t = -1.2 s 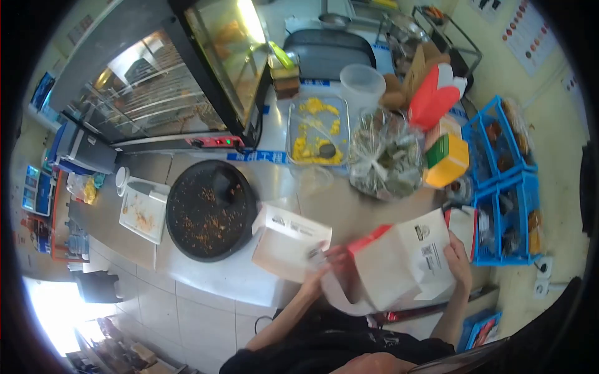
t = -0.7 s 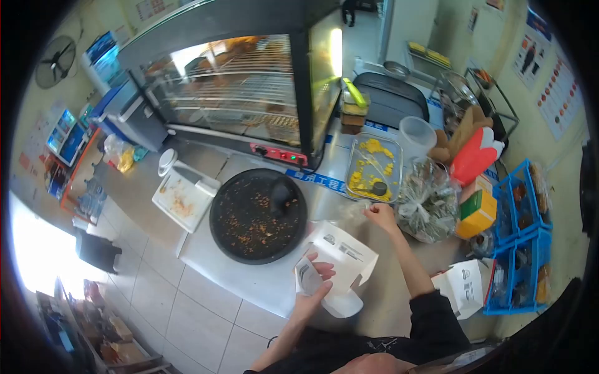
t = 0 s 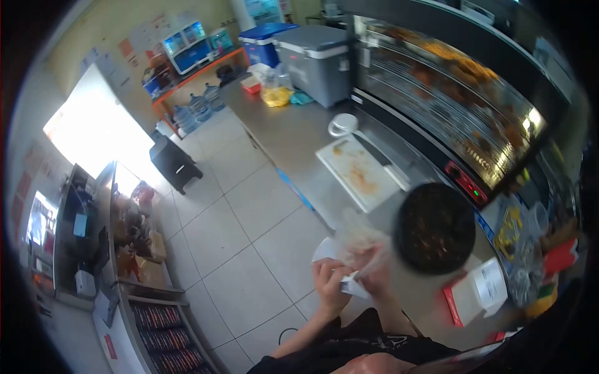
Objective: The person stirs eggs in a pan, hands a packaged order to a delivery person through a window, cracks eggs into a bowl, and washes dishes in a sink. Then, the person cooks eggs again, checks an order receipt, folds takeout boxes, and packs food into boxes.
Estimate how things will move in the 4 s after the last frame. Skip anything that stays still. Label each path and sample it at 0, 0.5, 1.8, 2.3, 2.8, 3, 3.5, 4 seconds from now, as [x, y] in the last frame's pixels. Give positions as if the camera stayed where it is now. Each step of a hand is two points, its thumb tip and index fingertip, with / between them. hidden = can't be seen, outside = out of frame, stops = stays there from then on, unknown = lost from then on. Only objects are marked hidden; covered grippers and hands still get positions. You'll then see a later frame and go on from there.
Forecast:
white paper bag: [344, 276] [224, 167] [229, 36] [240, 22] [251, 10] [255, 5] [248, 11] [229, 88]
clear plastic glove: [360, 243] [209, 125] [246, 27] [256, 26] [251, 30] [249, 32] [235, 19] [210, 67]
blue cooler lid: [267, 31] [267, 31] [260, 28] [275, 12] [271, 11] [270, 11] [265, 14] [246, 23]
rice portions in red-printed wrappers: hidden hidden hidden [255, 37] [254, 38] [253, 39] [241, 21] [222, 85]
left hand: [359, 272]/[351, 273] [233, 164]/[224, 162] [231, 39]/[231, 31] [258, 4]/outside unknown
right hand: [374, 251]/[361, 240] [225, 140]/[221, 142] [256, 34]/[257, 30] [260, 34]/[263, 33] unknown

